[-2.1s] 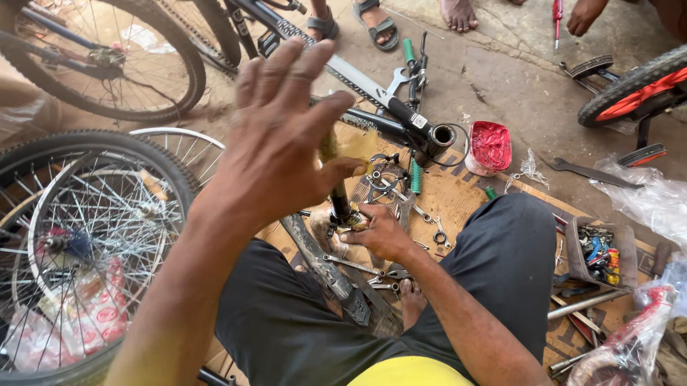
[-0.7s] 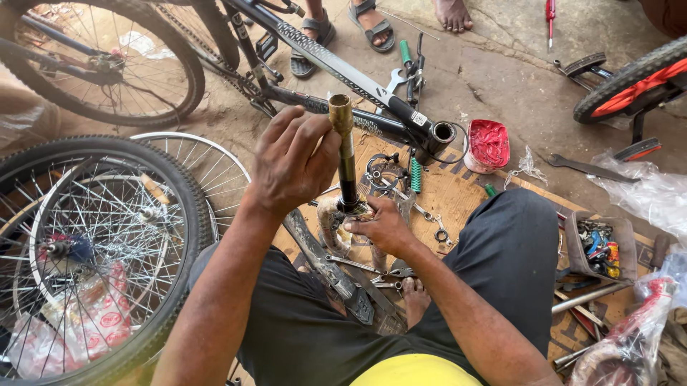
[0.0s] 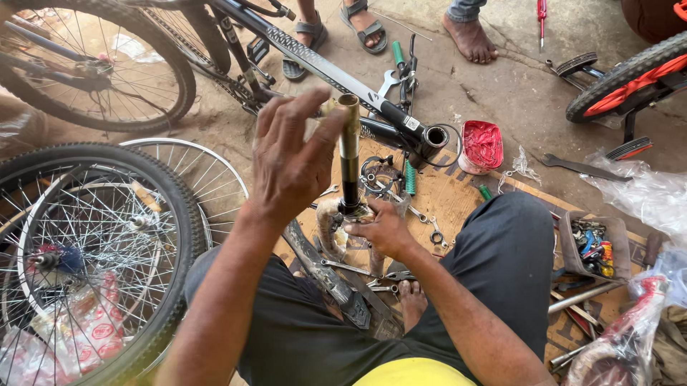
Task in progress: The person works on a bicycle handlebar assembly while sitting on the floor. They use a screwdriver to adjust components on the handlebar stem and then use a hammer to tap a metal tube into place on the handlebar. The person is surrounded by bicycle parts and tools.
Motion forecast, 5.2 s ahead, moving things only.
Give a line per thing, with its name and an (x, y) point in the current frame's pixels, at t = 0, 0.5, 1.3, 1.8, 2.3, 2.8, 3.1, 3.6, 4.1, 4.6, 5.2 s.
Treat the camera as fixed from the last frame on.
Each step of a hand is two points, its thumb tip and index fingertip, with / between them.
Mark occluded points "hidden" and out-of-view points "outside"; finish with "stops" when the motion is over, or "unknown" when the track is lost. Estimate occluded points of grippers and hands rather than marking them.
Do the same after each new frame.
bicycle fork with metal steerer tube: (351, 209) (341, 220) (364, 224) (383, 211) (345, 200) (355, 208) (353, 208) (348, 211) (342, 220) (338, 220) (333, 221)
left hand: (337, 124)/(345, 112) (327, 140)/(316, 137) (345, 167)/(354, 136) (414, 199)/(413, 193) (393, 204)/(397, 193) (401, 223)/(401, 216) (399, 216)/(403, 213) (396, 218)/(396, 215) (386, 237)/(393, 232) (382, 237)/(385, 235) (380, 254)/(381, 241)
right hand: (348, 232)/(348, 212) (339, 239)/(341, 225) (366, 240)/(364, 226) (406, 214)/(402, 196) (417, 232)/(416, 195) (414, 228)/(410, 220) (438, 246)/(431, 235) (425, 217)/(414, 204) (412, 242)/(378, 231) (422, 234)/(397, 221) (398, 252)/(379, 241)

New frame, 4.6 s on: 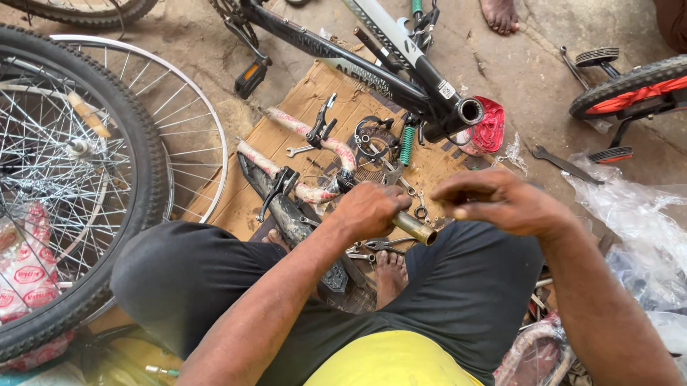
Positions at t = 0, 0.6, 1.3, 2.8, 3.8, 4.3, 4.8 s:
bicycle fork with metal steerer tube: (348, 183) (344, 185) (342, 179) (360, 170) (419, 192) (409, 192) (413, 193)
left hand: (393, 210)/(397, 208) (391, 229)/(396, 215) (388, 216)/(398, 203) (384, 164)/(360, 146) (432, 202)/(406, 188) (431, 204)/(411, 185) (428, 206)/(412, 185)
right hand: (453, 220)/(429, 202) (427, 236)/(410, 222) (480, 215)/(468, 213) (392, 180)/(394, 157) (537, 139)/(508, 111) (546, 110)/(540, 87) (556, 149)/(541, 123)

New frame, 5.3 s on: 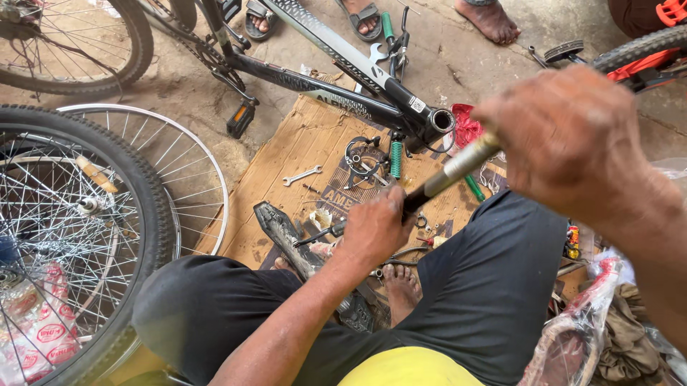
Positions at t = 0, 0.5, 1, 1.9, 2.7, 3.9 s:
bicycle fork with metal steerer tube: (397, 210) (402, 204) (431, 176) (455, 193) (459, 198) (458, 203)
left hand: (414, 215)/(396, 202) (426, 216)/(401, 185) (459, 133)/(464, 110) (482, 113)/(483, 112) (478, 128)/(477, 120) (512, 142)/(520, 113)
right hand: (492, 114)/(484, 110) (473, 167)/(454, 121) (442, 172)/(439, 147) (456, 160)/(450, 125) (451, 160)/(445, 140) (482, 183)/(472, 158)

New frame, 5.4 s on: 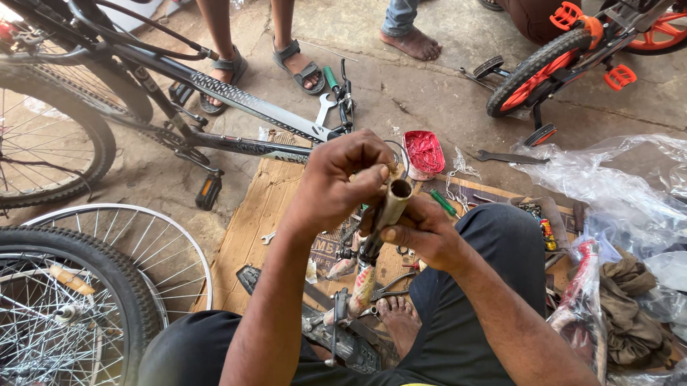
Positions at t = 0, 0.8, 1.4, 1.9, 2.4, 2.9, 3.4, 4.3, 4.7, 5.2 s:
bicycle fork with metal steerer tube: (368, 255) (293, 253) (294, 255) (283, 262) (279, 267) (272, 267) (277, 266) (275, 261) (282, 245) (292, 235)
left hand: (384, 170)/(383, 172) (294, 215)/(295, 191) (302, 216)/(303, 210) (312, 222)/(307, 217) (312, 226)/(302, 226) (315, 218)/(306, 219) (320, 224)/(310, 232) (305, 228)/(290, 221) (305, 231)/(290, 224) (311, 245)/(298, 221)
right hand: (388, 235)/(375, 215) (295, 223)/(289, 197) (295, 190)/(291, 196) (293, 201)/(288, 182) (278, 223)/(260, 223) (269, 198)/(265, 200) (254, 227)/(241, 198) (376, 241)/(380, 239) (393, 252)/(391, 248) (376, 269)/(377, 262)

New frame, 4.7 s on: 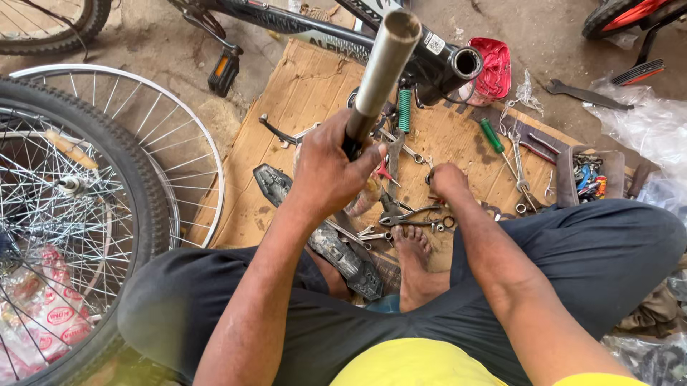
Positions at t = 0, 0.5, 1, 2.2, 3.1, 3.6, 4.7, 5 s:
bicycle fork with metal steerer tube: (349, 161) (358, 151) (359, 157) (362, 150) (358, 144) (358, 138) (342, 166) (343, 173)
small dark metal ring: (430, 179) (445, 177) (482, 172) (352, 155) (335, 144) (332, 137) hidden hidden
large flat dark wrench: (389, 199) (389, 199) (389, 199) (389, 199) (410, 172) (486, 165) (390, 182) (388, 187)
left hand: (380, 149)/(362, 137) (380, 167)/(367, 135) (375, 177)/(363, 143) (371, 178)/(363, 139) (377, 162)/(364, 113) (366, 152)/(364, 106) (354, 191)/(351, 147) (352, 196)/(353, 151)
right hand: (435, 182)/(432, 177) (415, 197)/(416, 190) (470, 179)/(473, 162) (360, 159)/(364, 135) (393, 187)/(398, 186) (469, 157)/(475, 145) (423, 218)/(404, 181) (431, 216)/(414, 182)

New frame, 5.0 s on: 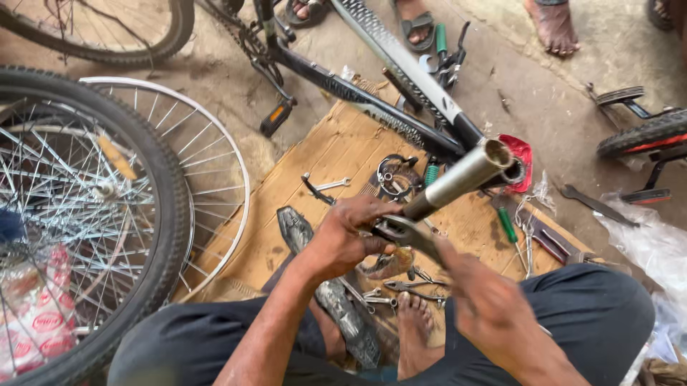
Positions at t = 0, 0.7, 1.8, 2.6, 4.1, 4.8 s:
bicycle fork with metal steerer tube: (389, 225) (392, 229) (401, 207) (400, 182) (394, 187) (372, 173)
small dark metal ring: hidden (398, 223) (405, 203) (405, 177) (398, 181) (372, 154)
large flat dark wrench: (432, 249) (498, 254) (475, 268) (464, 180) (469, 198) (450, 229)
left hand: (392, 249)/(403, 208) (404, 241)/(389, 218) (406, 233)/(392, 198) (390, 203)/(385, 183) (385, 205)/(375, 194) (361, 204)/(366, 183)
right hand: (462, 283)/(454, 249) (481, 270)/(495, 241) (471, 279)/(472, 253) (459, 192)/(463, 153) (464, 212)/(464, 185) (443, 234)/(437, 214)

